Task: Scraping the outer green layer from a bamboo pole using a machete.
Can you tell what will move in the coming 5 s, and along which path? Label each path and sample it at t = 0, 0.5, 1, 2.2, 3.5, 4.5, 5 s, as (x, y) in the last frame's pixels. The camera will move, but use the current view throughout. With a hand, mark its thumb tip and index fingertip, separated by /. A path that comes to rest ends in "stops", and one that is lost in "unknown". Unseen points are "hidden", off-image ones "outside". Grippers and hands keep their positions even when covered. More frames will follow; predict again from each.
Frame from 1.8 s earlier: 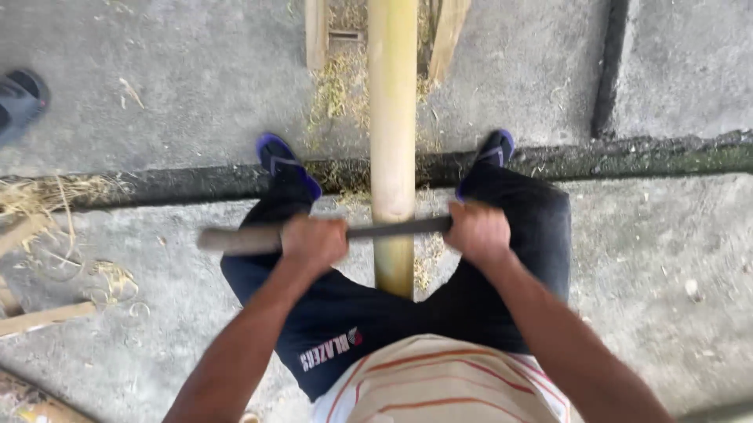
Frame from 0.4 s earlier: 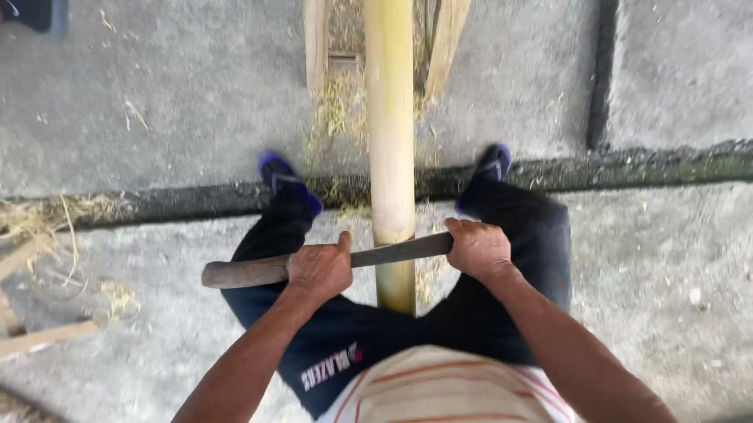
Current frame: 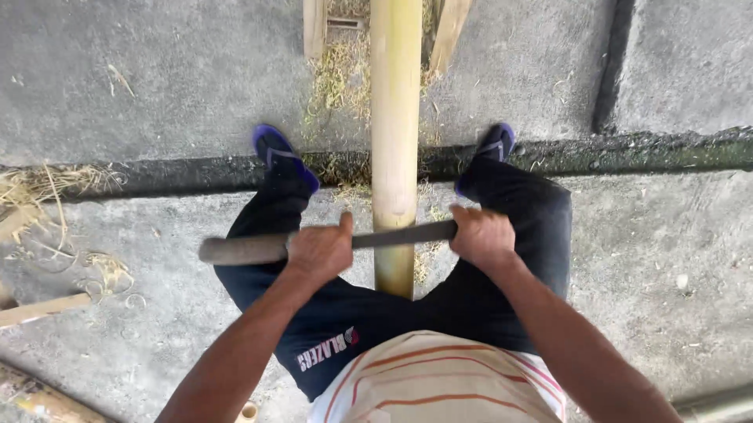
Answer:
machete with wooden handle: (353, 242) (347, 231) (342, 228) (347, 218) (346, 217) (350, 246) (344, 218)
left hand: (336, 228)/(340, 198) (331, 229)/(338, 210) (328, 228)/(339, 204) (336, 215)/(339, 196) (340, 231)/(339, 213) (342, 232)/(340, 203) (338, 231)/(334, 213)
right hand: (460, 216)/(451, 198) (457, 227)/(448, 210) (454, 226)/(446, 211) (455, 209)/(447, 189) (442, 196)/(436, 179) (442, 212)/(433, 192) (442, 206)/(438, 196)

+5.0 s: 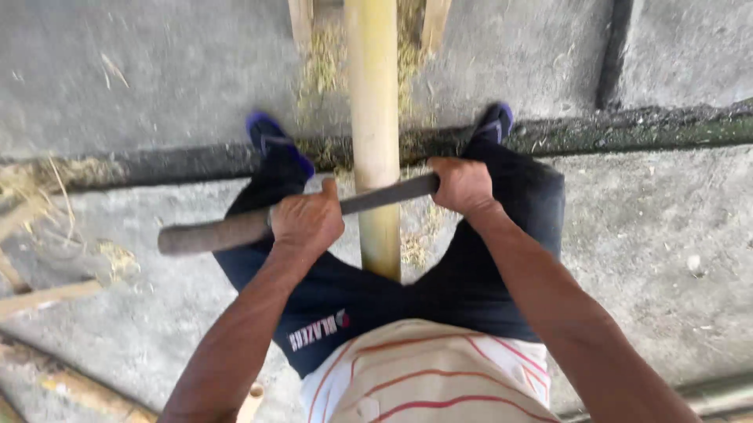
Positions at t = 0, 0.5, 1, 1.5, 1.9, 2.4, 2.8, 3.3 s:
machete with wooden handle: (337, 208) (337, 195) (326, 160) (339, 161) (342, 168) (342, 169) (304, 175) (305, 197)
long bamboo pole: (374, 120) (374, 120) (374, 120) (374, 120) (374, 120) (374, 120) (374, 120) (422, 42)
left hand: (329, 221)/(326, 204) (326, 209)/(325, 191) (335, 175)/(322, 165) (347, 165)/(329, 169) (348, 174)/(330, 180) (348, 168)/(330, 175) (300, 213)/(289, 228) (311, 250)/(307, 271)
right hand: (438, 192)/(434, 182) (445, 184)/(436, 173) (437, 148)/(432, 118) (426, 161)/(452, 146) (421, 169)/(446, 148) (423, 167)/(449, 150) (404, 208)/(447, 163) (479, 23)/(473, 22)

